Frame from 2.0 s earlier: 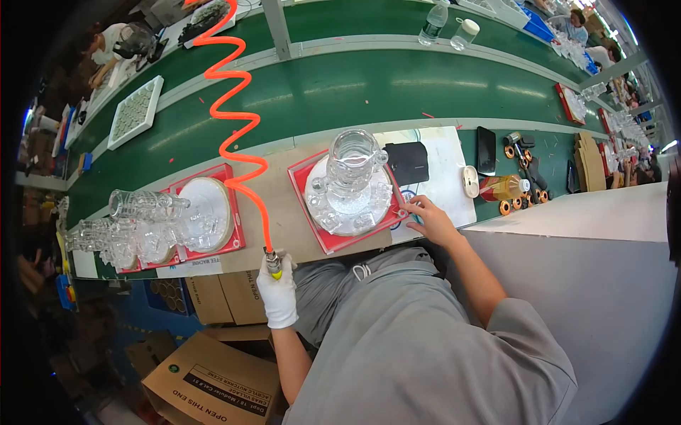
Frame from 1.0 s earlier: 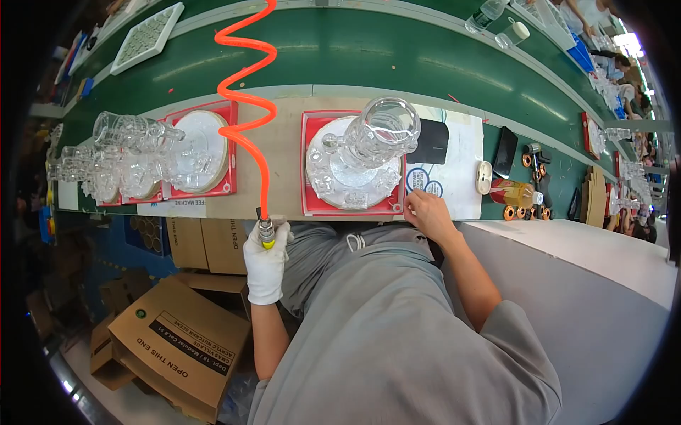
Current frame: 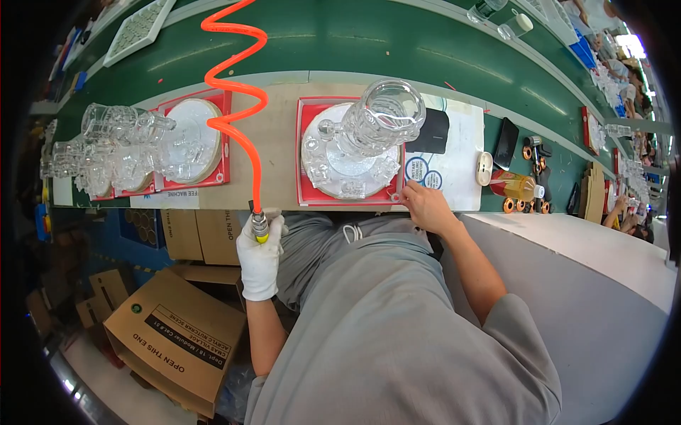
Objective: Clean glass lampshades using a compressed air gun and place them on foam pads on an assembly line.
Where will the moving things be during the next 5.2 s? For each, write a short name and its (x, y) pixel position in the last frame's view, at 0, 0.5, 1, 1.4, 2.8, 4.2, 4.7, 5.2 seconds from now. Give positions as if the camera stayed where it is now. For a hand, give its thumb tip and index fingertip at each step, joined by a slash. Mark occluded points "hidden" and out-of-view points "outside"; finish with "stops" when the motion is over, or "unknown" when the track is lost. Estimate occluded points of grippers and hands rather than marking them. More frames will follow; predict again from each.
yellow air gun on orange coiled hose: (262, 234) (262, 233) (262, 235) (251, 242) stops
left hand: (281, 220)/(278, 213) (281, 218)/(278, 212) (280, 222)/(277, 216) (267, 227)/(264, 220) stops
right hand: (407, 202)/(408, 199) (403, 198)/(403, 196) (399, 199)/(401, 195) (420, 193)/(425, 192) (399, 201)/(400, 198) (400, 199)/(404, 195) (398, 203)/(401, 198) (397, 200)/(399, 199)

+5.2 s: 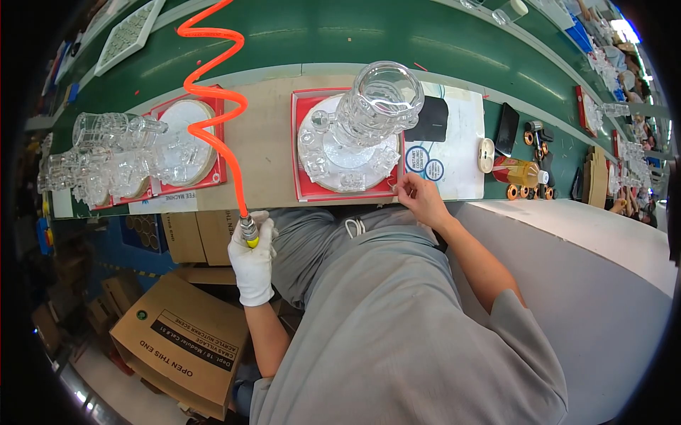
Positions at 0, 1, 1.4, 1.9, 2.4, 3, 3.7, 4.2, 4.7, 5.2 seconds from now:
right hand: (399, 191)/(400, 190) (438, 208)/(436, 205) (401, 193)/(396, 186) (401, 194)/(401, 191) (427, 201)/(436, 203) (391, 197)/(399, 180) (388, 195)/(393, 182) (403, 182)/(402, 178) (396, 179)/(402, 172) (397, 179)/(403, 171)

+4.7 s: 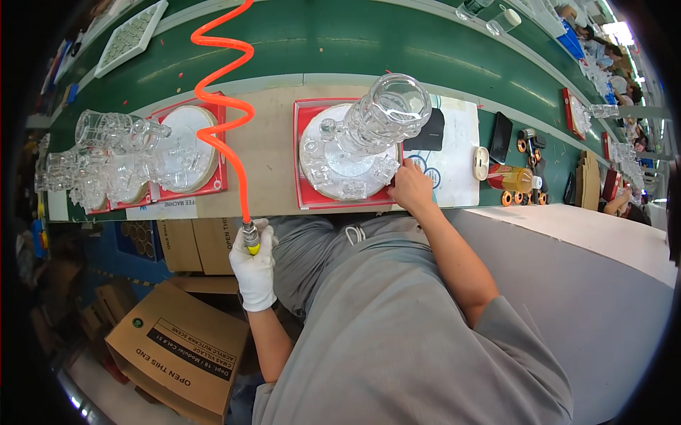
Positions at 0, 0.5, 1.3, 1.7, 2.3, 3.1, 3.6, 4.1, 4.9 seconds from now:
right hand: (394, 187)/(400, 181) (395, 187)/(400, 179) (411, 180)/(414, 182) (398, 183)/(401, 176) (396, 184)/(398, 183) (394, 183)/(397, 177) (393, 188)/(395, 181) (409, 179)/(411, 178) (424, 247)/(424, 245)

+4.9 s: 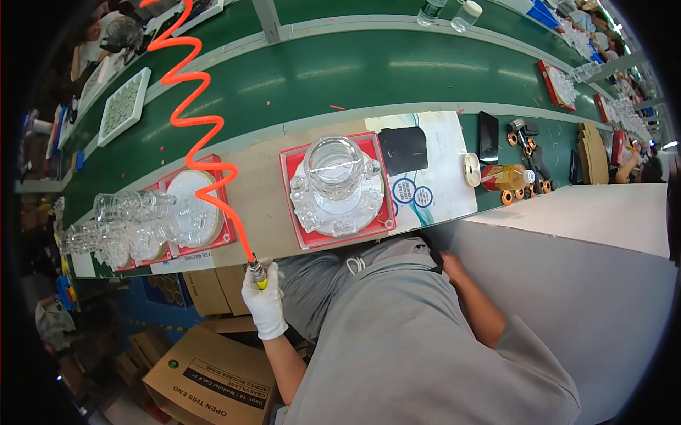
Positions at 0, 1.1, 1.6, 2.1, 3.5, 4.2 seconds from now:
yellow air gun on orange coiled hose: (261, 280) (291, 293) (273, 293) (304, 309) (383, 171) (383, 166)
left hand: (275, 265)/(270, 260) (301, 282)/(295, 268) (278, 281)/(272, 269) (300, 295)/(287, 269) (368, 161)/(335, 127) (362, 150)/(341, 128)
right hand: (435, 260)/(436, 259) (374, 162)/(384, 166) (384, 174)/(391, 174) (404, 273)/(390, 238) (355, 170)/(351, 148) (354, 165)/(356, 145)

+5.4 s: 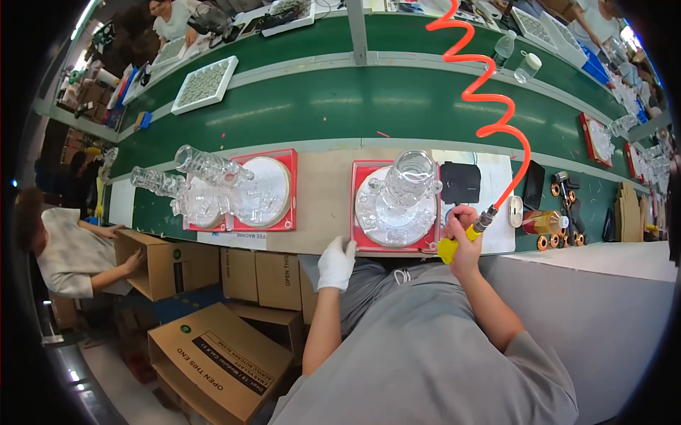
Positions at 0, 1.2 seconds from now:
yellow air gun on orange coiled hose: (458, 242) (475, 203)
right hand: (452, 218)/(456, 211) (467, 184)/(476, 173)

